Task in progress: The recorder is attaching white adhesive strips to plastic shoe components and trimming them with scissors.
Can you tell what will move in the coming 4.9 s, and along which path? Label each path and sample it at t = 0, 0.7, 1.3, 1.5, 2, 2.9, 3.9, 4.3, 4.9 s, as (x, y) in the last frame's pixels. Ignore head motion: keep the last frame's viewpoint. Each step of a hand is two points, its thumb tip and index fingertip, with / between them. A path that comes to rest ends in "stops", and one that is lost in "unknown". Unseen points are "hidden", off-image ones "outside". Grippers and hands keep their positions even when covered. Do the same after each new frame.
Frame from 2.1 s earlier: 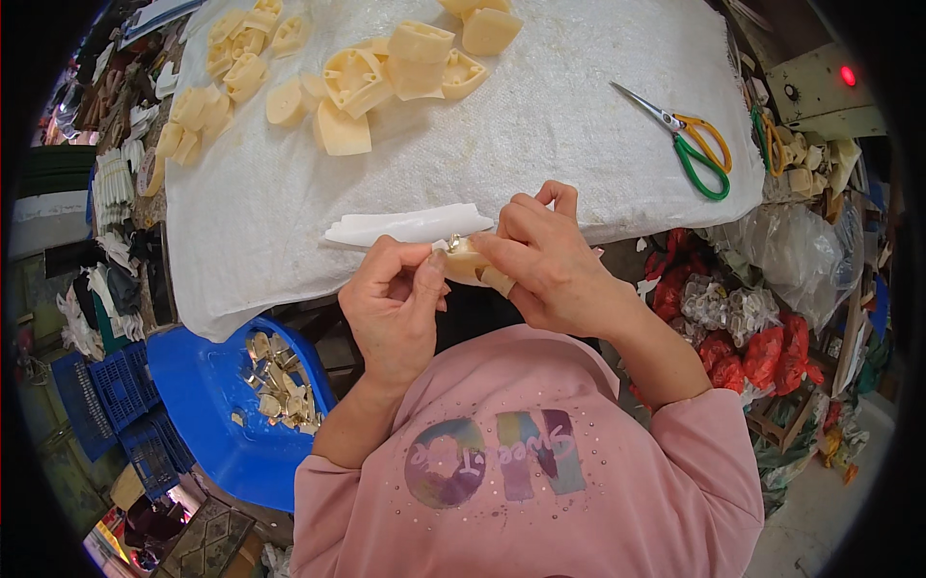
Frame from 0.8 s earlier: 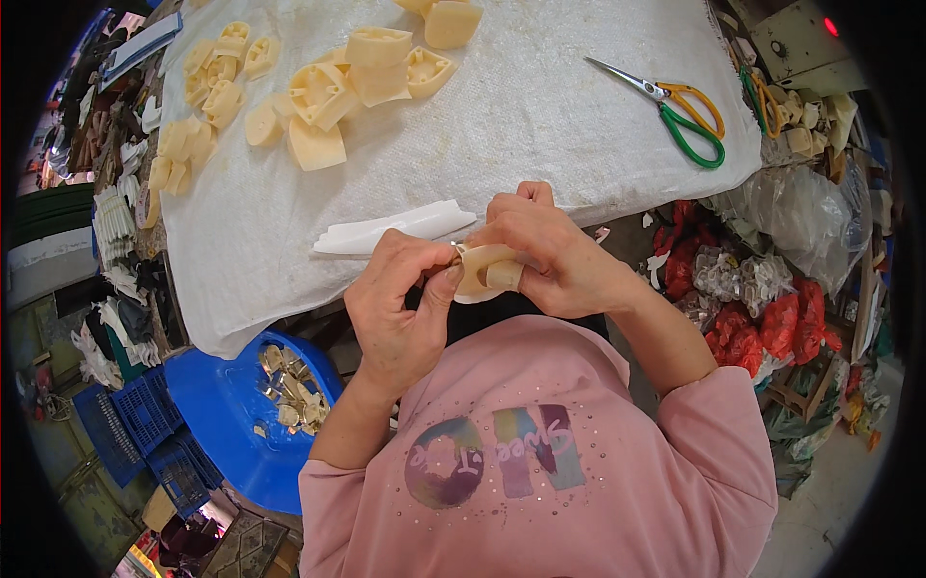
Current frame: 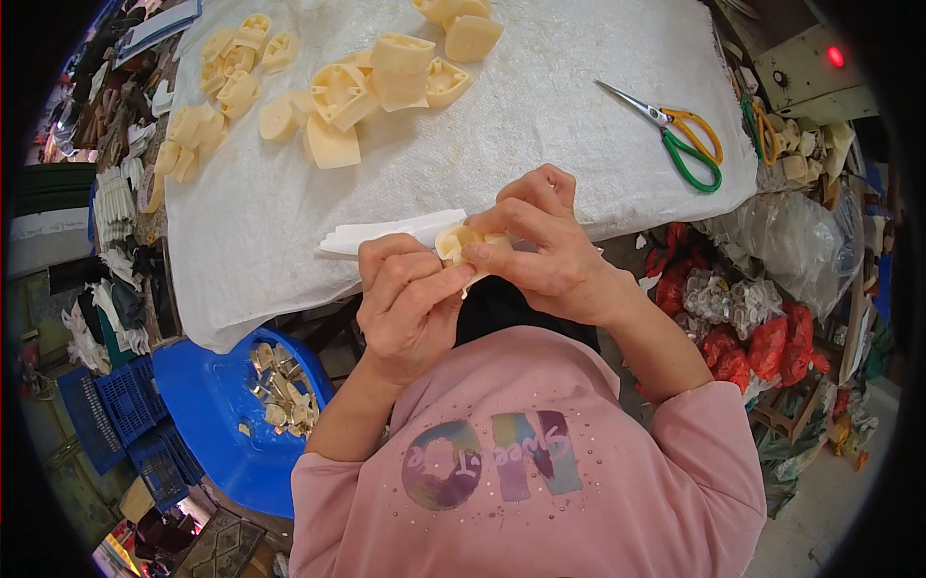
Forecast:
cream plastic shoe heel with gold wrap: (463, 249) (469, 270) (485, 267) (483, 264) (487, 269) (489, 256) (463, 227) (481, 250) (472, 259)
white and gold adhesive strip: (466, 286) (499, 223) (511, 255) (505, 253) (507, 264) (502, 236) (484, 214) (480, 218) (469, 221)
left hand: (476, 274)/(464, 270) (467, 289)/(453, 291) (484, 301)/(482, 301) (483, 297)/(482, 300) (466, 288)/(463, 291) (477, 263)/(464, 257) (465, 253)/(450, 254) (471, 269)/(466, 270) (443, 248)/(467, 183)
right hand: (495, 266)/(468, 261) (537, 241)/(525, 200) (538, 255)/(510, 251) (522, 253)/(501, 249) (506, 267)/(483, 226) (503, 244)/(492, 233) (538, 186)/(518, 153) (499, 256)/(462, 203) (479, 292)/(469, 198)

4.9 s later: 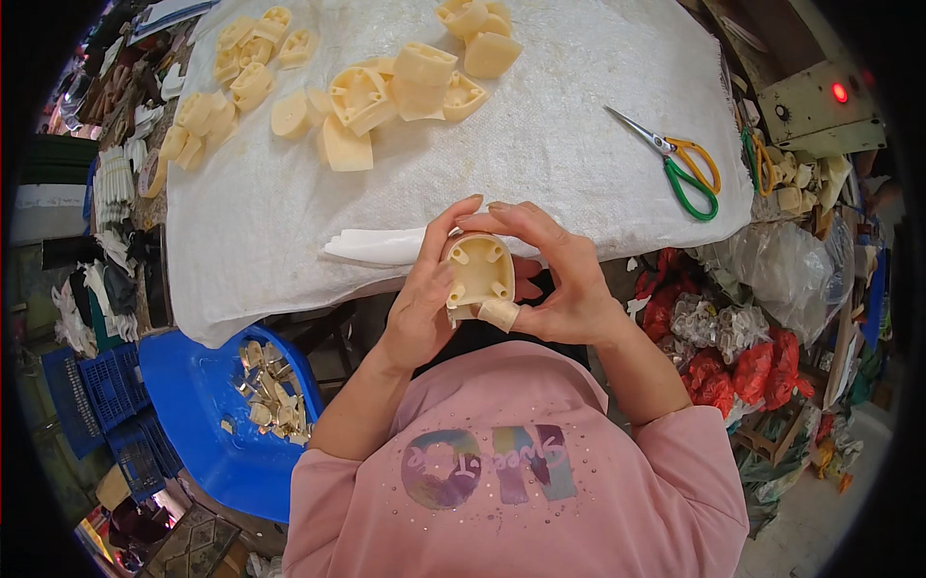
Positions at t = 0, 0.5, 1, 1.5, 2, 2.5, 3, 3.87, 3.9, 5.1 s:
cream plastic shoe heel with gold wrap: (479, 273) (468, 288) (464, 283) (489, 295) (466, 272) (470, 258) (465, 259) (479, 282) (478, 280) (493, 274)
white and gold adhesive strip: (479, 236) (470, 253) (460, 241) (460, 239) (461, 236) (449, 223) (444, 227) (462, 260) (459, 258) (504, 238)
left hand: (455, 261)/(477, 198) (446, 254)/(467, 212) (372, 251)/(454, 198) (463, 250)/(466, 206) (433, 236)/(443, 200) (425, 248)/(447, 208) (461, 271)/(448, 211) (450, 266)/(450, 211) (445, 263)/(446, 208) (505, 288)/(480, 243)
right hand: (483, 306)/(483, 214) (469, 319)/(453, 237) (488, 263)/(466, 212) (476, 259)/(455, 252) (484, 270)/(458, 217) (497, 246)/(460, 207) (496, 261)/(463, 213) (507, 258)/(482, 244) (516, 254)/(483, 240) (517, 233)/(495, 241)

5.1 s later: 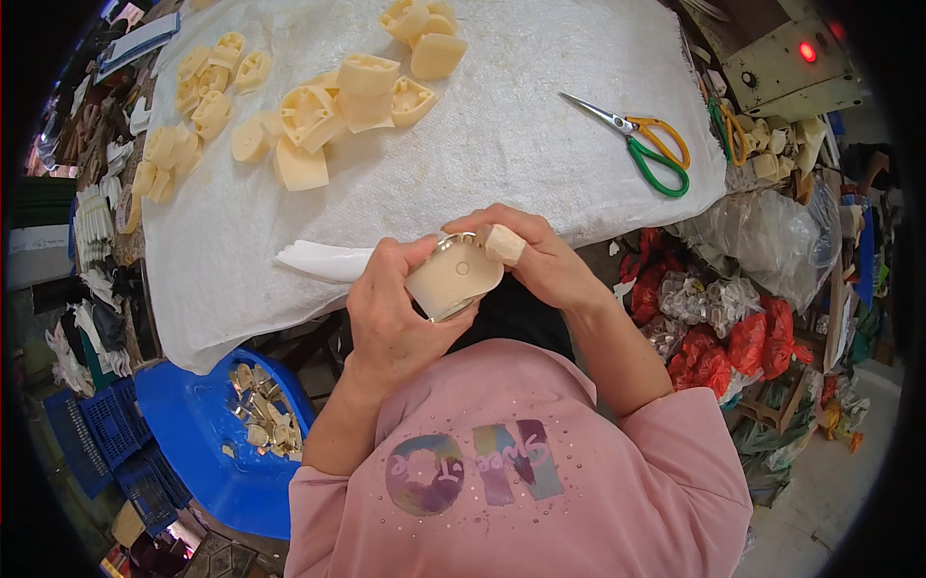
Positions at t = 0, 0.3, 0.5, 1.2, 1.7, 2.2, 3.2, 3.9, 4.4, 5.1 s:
cream plastic shoe heel with gold wrap: (454, 276) (456, 274) (443, 259) (434, 249) (475, 259) (495, 276) (446, 283) (442, 291) (435, 292) (421, 294)
white and gold adhesive strip: (462, 238) (451, 236) (452, 220) (456, 236) (458, 232) (474, 247) (472, 282) (474, 304) (470, 304) (451, 294)
left hand: (470, 288)/(436, 246) (479, 277)/(431, 243) (464, 264)/(418, 231) (458, 262)/(402, 206) (437, 283)/(432, 244) (471, 306)/(489, 304) (434, 302)/(413, 288) (444, 299)/(422, 273) (425, 312)/(391, 303) (412, 311)/(391, 316)
right hand: (473, 232)/(454, 242) (471, 228)/(445, 220) (480, 229)/(444, 219) (480, 252)/(464, 191) (492, 229)/(470, 203) (551, 209)/(453, 233) (460, 300)/(465, 268) (458, 308)/(464, 280) (457, 301)/(454, 284) (451, 317)/(451, 307)

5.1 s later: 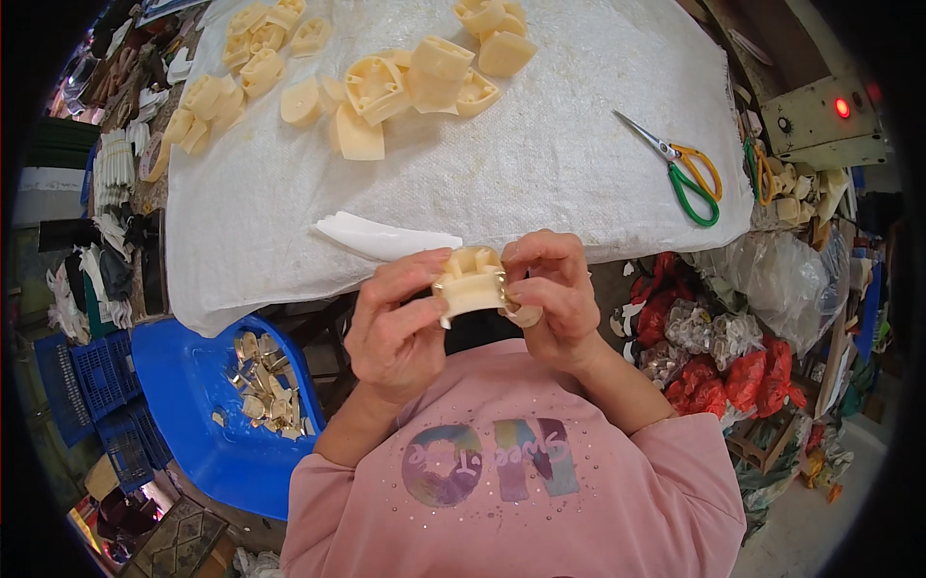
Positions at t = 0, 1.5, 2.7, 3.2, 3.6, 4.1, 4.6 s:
cream plastic shoe heel with gold wrap: (472, 282) (512, 242) (531, 229) (521, 221) (527, 214) (397, 234) (244, 387)
scissors with green and yellow handles: (670, 153) (670, 153) (691, 181) (658, 193) (667, 201) (707, 162) (698, 161)
white and gold adhesive strip: (502, 286) (528, 227) (546, 213) (532, 205) (533, 196) (393, 213) hidden
left hand: (459, 298)/(441, 300) (500, 265)/(507, 263) (521, 257)/(543, 236) (509, 243)/(525, 231) (514, 242)/(527, 230) (398, 265)/(386, 268) (252, 384)/(238, 380)
right hand: (494, 309)/(503, 299) (667, 205)/(672, 175) (695, 224)/(676, 170) (631, 218)/(646, 165) (631, 216)/(649, 166) (693, 179)/(708, 148) (452, 242)/(444, 219)

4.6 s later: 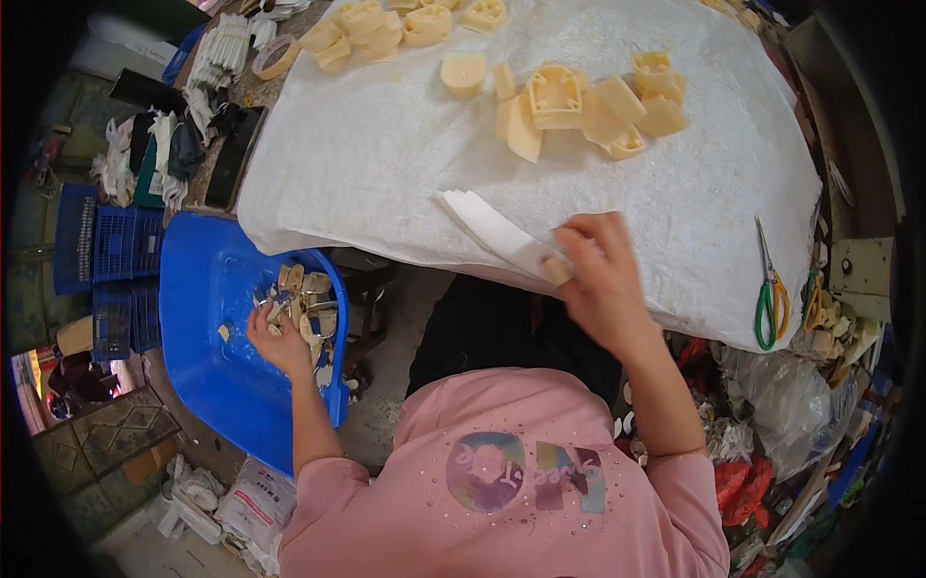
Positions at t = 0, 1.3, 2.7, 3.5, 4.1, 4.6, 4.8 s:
white and gold adhesive strip: (499, 234) (516, 213) (596, 143) (608, 140) (622, 142) stops
cream plastic shoe heel: (618, 100) (618, 100) (669, 177) (648, 200) (673, 198) (674, 212) (675, 217)
cream plastic shoe heel: (602, 121) (602, 121) (644, 177) (627, 209) (635, 201) stops
cream plastic shoe heel: hidden hidden hidden (639, 185) (662, 174) (667, 188) (670, 190)
left hand: (284, 314)/(272, 305) (511, 207)/(543, 190) (600, 150)/(604, 141) (616, 144)/(624, 141) (624, 144)/(637, 147) (630, 142)/(636, 144) (634, 142)/(639, 148)
right hand: (562, 263)/(566, 241) (605, 231)/(614, 190) (652, 207)/(656, 162) (642, 223)/(636, 201) (657, 198)/(680, 179) (686, 222)/(674, 189) (685, 228)/(681, 188)

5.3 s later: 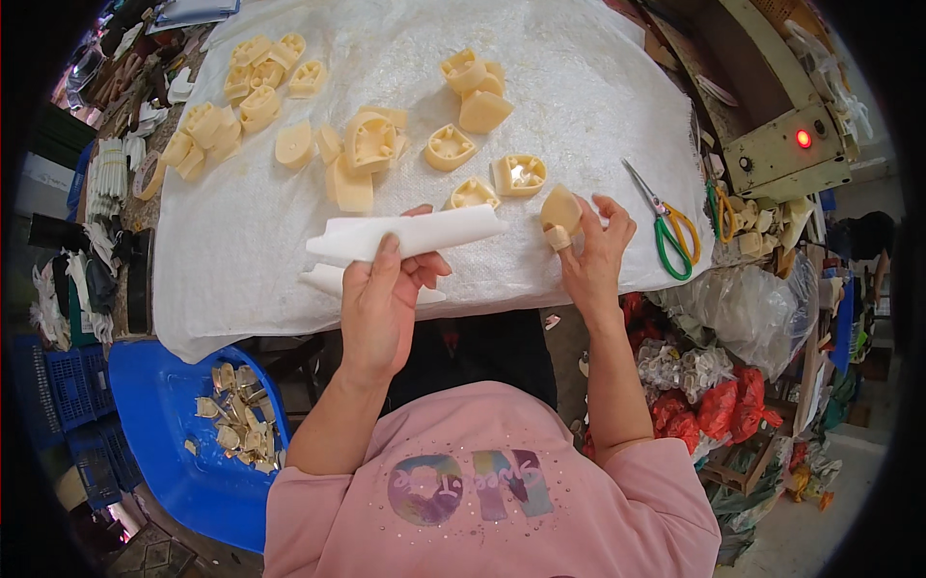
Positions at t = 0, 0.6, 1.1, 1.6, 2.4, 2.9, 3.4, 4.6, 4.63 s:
white and gold adhesive strip: (407, 234) (391, 287) (389, 295) (395, 300) (436, 306) (444, 300) (445, 294) (470, 270) (472, 270)
cream plastic shoe heel: (561, 211) (464, 309) (461, 315) (452, 302) (464, 302) (472, 291) (461, 315) (490, 275) (492, 275)
left hand: (392, 234)/(427, 214) (407, 289)/(438, 255) (399, 298)/(441, 260) (402, 304)/(432, 263) (420, 312)/(428, 299) (437, 316)/(440, 278) (446, 305)/(474, 299) (443, 331)/(457, 306) (444, 329)/(459, 303)
right hand: (562, 230)/(572, 196) (476, 310)/(489, 287) (481, 308)/(482, 302) (469, 305)/(462, 289) (491, 326)/(475, 315) (487, 313)/(468, 298) (474, 332)/(459, 318) (497, 288)/(494, 261) (498, 289)/(496, 261)

